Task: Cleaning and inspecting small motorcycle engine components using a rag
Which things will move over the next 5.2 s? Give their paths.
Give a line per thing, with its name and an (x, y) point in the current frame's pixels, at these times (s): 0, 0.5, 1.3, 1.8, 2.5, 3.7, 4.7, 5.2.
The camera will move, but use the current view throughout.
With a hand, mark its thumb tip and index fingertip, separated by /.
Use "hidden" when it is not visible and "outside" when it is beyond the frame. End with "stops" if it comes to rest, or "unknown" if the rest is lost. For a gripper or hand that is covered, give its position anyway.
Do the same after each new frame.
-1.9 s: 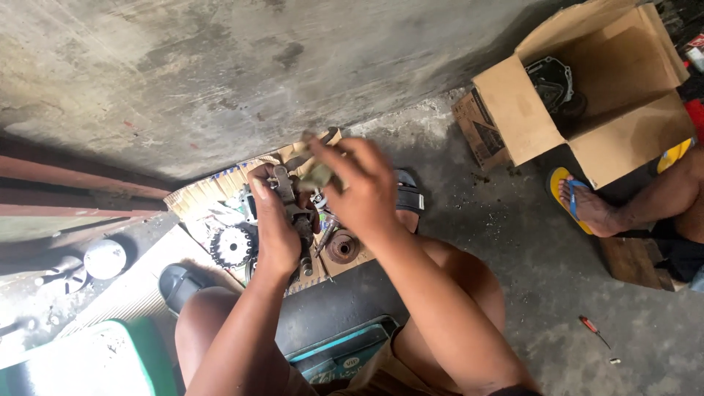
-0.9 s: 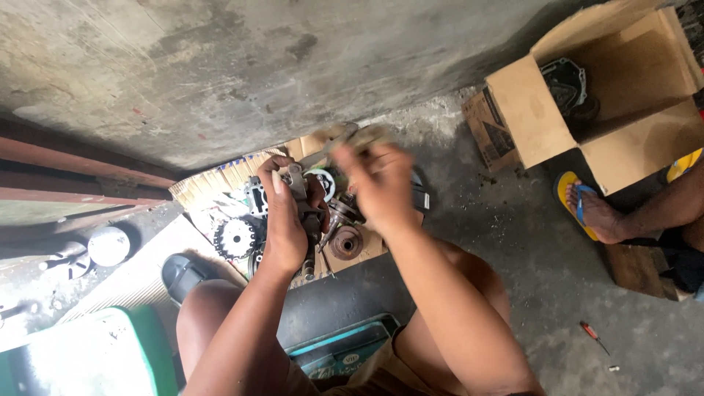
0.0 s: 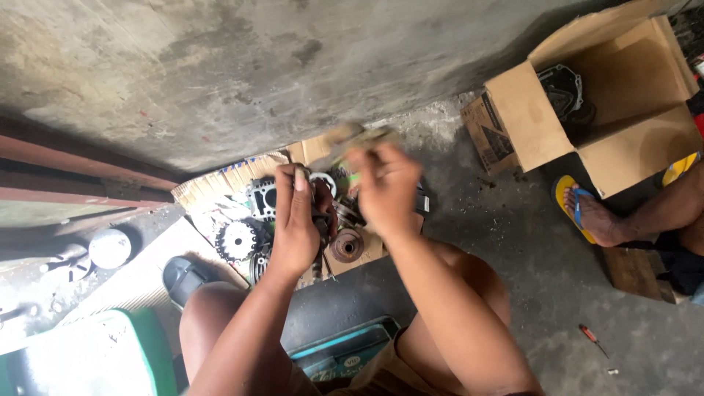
metal gear shift shaft with lever arm: (312, 196) (314, 194) (304, 200) (315, 210) (344, 204) (311, 185) (302, 183) (290, 183)
dirty beige rag: (363, 145) (344, 176) (332, 156) (316, 182) (379, 144) (335, 159) (324, 179) (305, 172)
left hand: (297, 177)/(316, 181) (293, 179)/(310, 181) (259, 178)/(287, 165) (292, 189)/(291, 158) (397, 253)/(346, 154) (302, 170)/(305, 158) (287, 172)/(293, 155) (258, 185)/(269, 152)
right hand: (352, 148)/(348, 157) (337, 176)/(338, 179) (312, 173)/(316, 173) (312, 195)/(319, 169) (379, 140)/(373, 139) (335, 170)/(328, 162) (324, 177)/(311, 163) (326, 179)/(309, 164)

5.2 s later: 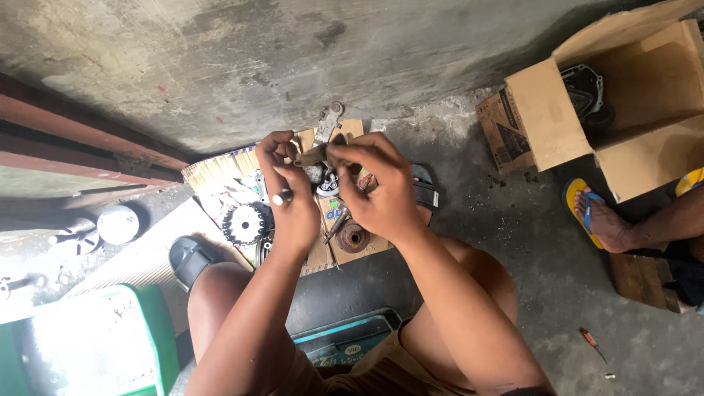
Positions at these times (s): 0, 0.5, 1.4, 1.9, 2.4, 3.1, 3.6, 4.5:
metal gear shift shaft with lever arm: (308, 167) (299, 187) (292, 198) (290, 195) (287, 197) (298, 199) (300, 198) (269, 179)
dirty beige rag: (324, 156) (312, 165) (323, 169) (319, 171) (313, 175) (336, 172) (359, 167) (312, 187)
left hand: (277, 166)/(288, 134) (260, 183)/(239, 156) (295, 214)/(262, 181) (279, 209)/(253, 177) (278, 212)/(251, 181) (306, 215)/(275, 194) (292, 212)/(269, 183) (222, 165)/(255, 160)
right hand: (345, 165)/(329, 148) (318, 188)/(303, 174) (318, 181)/(305, 168) (312, 183)/(304, 175) (317, 183)/(309, 171) (331, 173)/(332, 172) (370, 156)/(371, 147) (320, 181)/(312, 172)

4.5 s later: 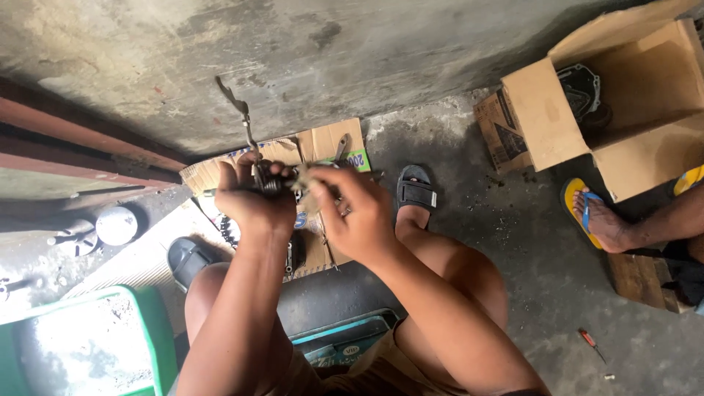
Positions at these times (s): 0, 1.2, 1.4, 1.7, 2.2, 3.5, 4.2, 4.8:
metal gear shift shaft with lever arm: (267, 181) (263, 183) (275, 185) (280, 183) (262, 185) (318, 170) stops
dirty beige rag: (309, 189) (325, 184) (309, 185) (305, 186) (329, 188) hidden hidden hidden
left hand: (222, 168)/(254, 162) (215, 153)/(248, 161) (226, 160)/(265, 166) (229, 162)/(273, 167) (201, 163)/(246, 166) (345, 193)/(312, 136) (340, 188)/(313, 162) (348, 179)/(327, 142)
right hand: (317, 184)/(309, 175) (331, 202)/(342, 189) (321, 193)/(306, 181) (298, 198)/(299, 185) (338, 190)/(328, 177) (324, 192)/(333, 201) (330, 189)/(340, 202) (330, 177)/(332, 203)

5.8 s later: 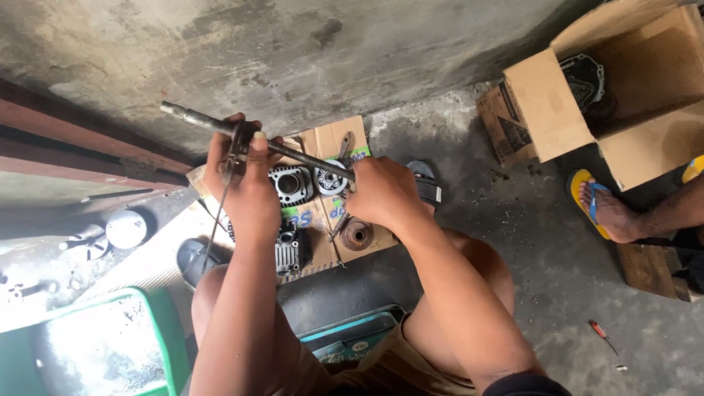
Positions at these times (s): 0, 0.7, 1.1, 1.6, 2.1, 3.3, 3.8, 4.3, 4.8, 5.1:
metal gear shift shaft with lever arm: (242, 139) (310, 154) (306, 155) (302, 155) (305, 155) (292, 151) (291, 152) (301, 154) (305, 154) (296, 162)
dirty beige rag: hidden (326, 140) (321, 149) (323, 149) (335, 145) (314, 155) (321, 142) (312, 148) (326, 159) (317, 179)
left hand: (257, 133)/(241, 118) (271, 146)/(308, 132) (268, 152)/(316, 128) (252, 154)/(310, 123) (254, 152)/(314, 130) (253, 155)/(294, 128) (234, 155)/(306, 123) (272, 150)/(322, 124) (260, 156)/(310, 144) (247, 157)/(303, 150)
right hand: (352, 195)/(359, 187) (325, 146)/(324, 129) (318, 150)/(316, 142) (318, 152)/(323, 146) (329, 141)/(333, 139) (316, 169)/(303, 171) (327, 156)/(317, 149) (312, 165)/(305, 157) (340, 153)/(328, 145) (332, 168)/(321, 164)

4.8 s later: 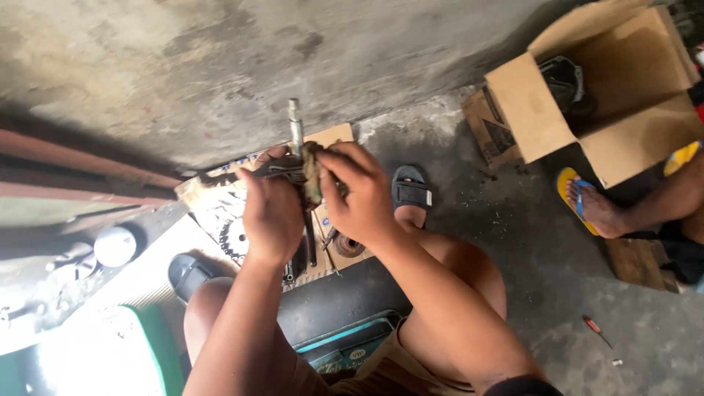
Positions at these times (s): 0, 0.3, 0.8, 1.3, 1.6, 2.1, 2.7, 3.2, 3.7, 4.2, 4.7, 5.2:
metal gear shift shaft with lever arm: (292, 168) (283, 177) (272, 188) (279, 187) (274, 180) (273, 189) (276, 178) (274, 171) (283, 163) (282, 160) (287, 156) (292, 171)
dirty beige rag: (312, 173) (304, 194) (295, 197) (298, 192) (300, 177) (301, 187) (303, 186) (309, 178) (307, 186) (305, 176) (298, 177) (296, 169)
left hand: (246, 173)/(297, 158) (234, 174)/(289, 164) (236, 179)/(285, 164) (268, 161)/(291, 173) (248, 172)/(275, 159) (243, 174)/(278, 176) (248, 166)/(285, 159) (268, 163)/(300, 148) (281, 163)/(315, 172) (275, 160)/(305, 150) (284, 163)/(308, 176) (276, 168)/(298, 174)
right hand: (326, 167)/(314, 160) (318, 182)/(307, 178) (294, 215)/(292, 178) (297, 213)/(296, 194) (300, 197)/(297, 198) (310, 202)/(301, 184) (316, 197)/(309, 197) (303, 189)/(310, 186) (324, 167)/(316, 180) (313, 165)/(306, 179) (303, 169)/(304, 182) (312, 169)/(311, 173)

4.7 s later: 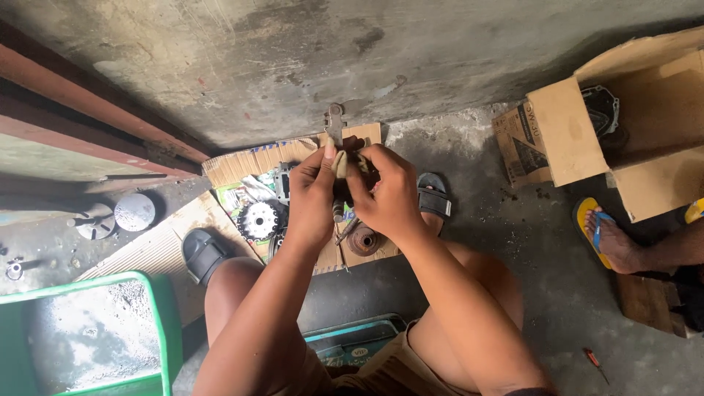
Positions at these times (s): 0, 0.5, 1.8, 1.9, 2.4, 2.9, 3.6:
metal gear shift shaft with lever arm: (336, 143) (335, 158) (302, 184) (304, 186) (313, 184) (309, 185) (301, 181)
dirty beige rag: (347, 165) (343, 157) (300, 167) (298, 170) (318, 156) (328, 160) (357, 149)
left hand: (332, 149)/(353, 166) (320, 154)/(339, 163) (285, 186)/(298, 164) (287, 185)/(297, 160) (293, 183)/(301, 159) (293, 187)/(301, 161) (287, 186)/(295, 162)
right hand: (353, 157)/(352, 170) (358, 159)/(357, 164) (317, 180)/(299, 175) (317, 183)/(296, 185) (330, 170)/(315, 154) (334, 162)/(323, 150) (378, 135)/(371, 120)

